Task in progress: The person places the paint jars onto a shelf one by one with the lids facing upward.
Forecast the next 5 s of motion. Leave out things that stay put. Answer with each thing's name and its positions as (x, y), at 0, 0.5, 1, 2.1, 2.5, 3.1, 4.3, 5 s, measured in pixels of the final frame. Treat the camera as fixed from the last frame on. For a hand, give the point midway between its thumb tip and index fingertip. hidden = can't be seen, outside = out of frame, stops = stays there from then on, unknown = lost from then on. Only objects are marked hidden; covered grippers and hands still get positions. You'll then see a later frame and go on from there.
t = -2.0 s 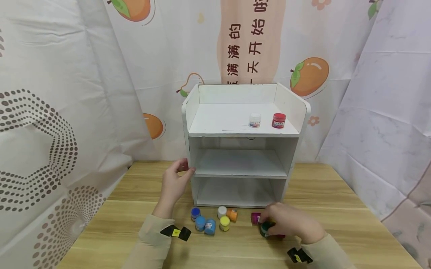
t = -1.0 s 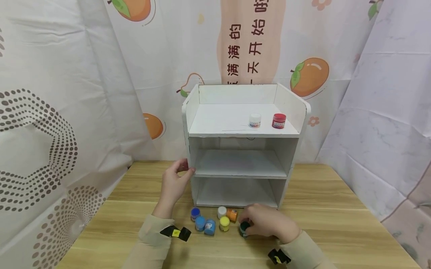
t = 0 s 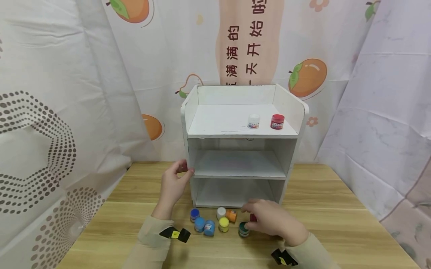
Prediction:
dark green paint jar: (244, 229) (244, 229) (243, 229) (244, 223) (251, 214) (250, 212) (244, 167) (241, 144)
right hand: (247, 222) (248, 230) (249, 234) (246, 226) (254, 217) (253, 213) (248, 168) (245, 144)

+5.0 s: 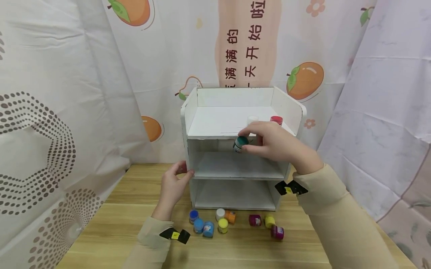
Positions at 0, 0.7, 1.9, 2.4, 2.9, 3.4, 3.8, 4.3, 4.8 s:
dark green paint jar: (240, 144) (238, 127) (231, 123) stops
right hand: (245, 144) (241, 126) (235, 120) (235, 120) (236, 116) (241, 119) (243, 137) (243, 163) (242, 181)

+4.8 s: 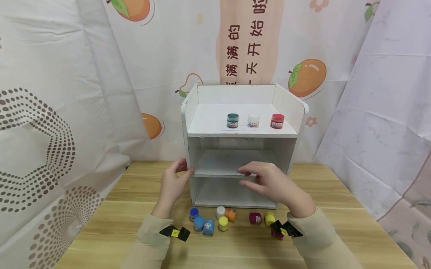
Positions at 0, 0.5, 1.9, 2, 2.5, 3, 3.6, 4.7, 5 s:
magenta paint jar: (255, 218) (255, 218) (255, 218) (255, 218) (253, 217) (252, 216) (250, 209) (247, 214) (247, 215)
right hand: (243, 180) (246, 192) (253, 219) (253, 221) (257, 224) (256, 224) (250, 214) (247, 219) (248, 221)

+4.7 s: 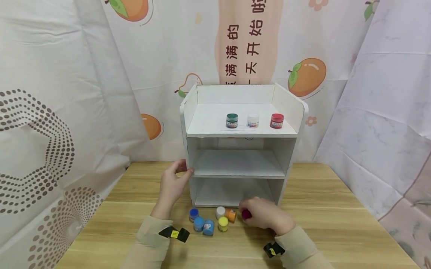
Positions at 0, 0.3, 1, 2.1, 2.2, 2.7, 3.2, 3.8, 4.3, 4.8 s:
magenta paint jar: (246, 214) (247, 216) (248, 218) (247, 217) (247, 217) (247, 217) (247, 216) (246, 209) (246, 201) (244, 198)
right hand: (247, 220) (248, 221) (251, 222) (250, 219) (250, 219) (251, 221) (250, 221) (250, 214) (250, 203) (247, 199)

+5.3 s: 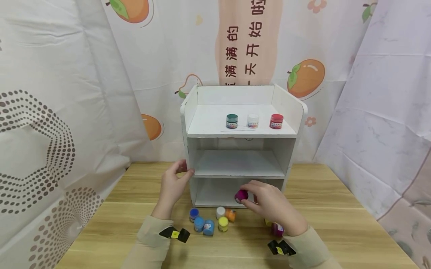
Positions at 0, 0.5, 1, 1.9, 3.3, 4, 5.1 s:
magenta paint jar: (241, 196) (234, 188) (233, 171) (225, 137) (207, 122) stops
right hand: (245, 197) (237, 190) (236, 174) (228, 138) (208, 121) (207, 123) (209, 115)

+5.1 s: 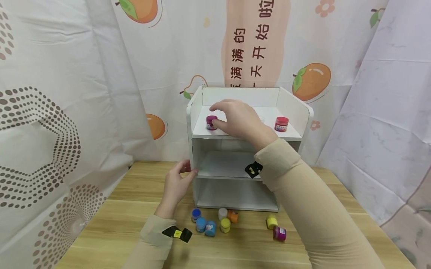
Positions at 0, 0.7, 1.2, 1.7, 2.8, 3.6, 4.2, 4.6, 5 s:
right hand: (215, 116) (230, 135) (245, 161) (256, 182) (274, 205) (274, 217) (273, 220) (274, 221) (275, 218)

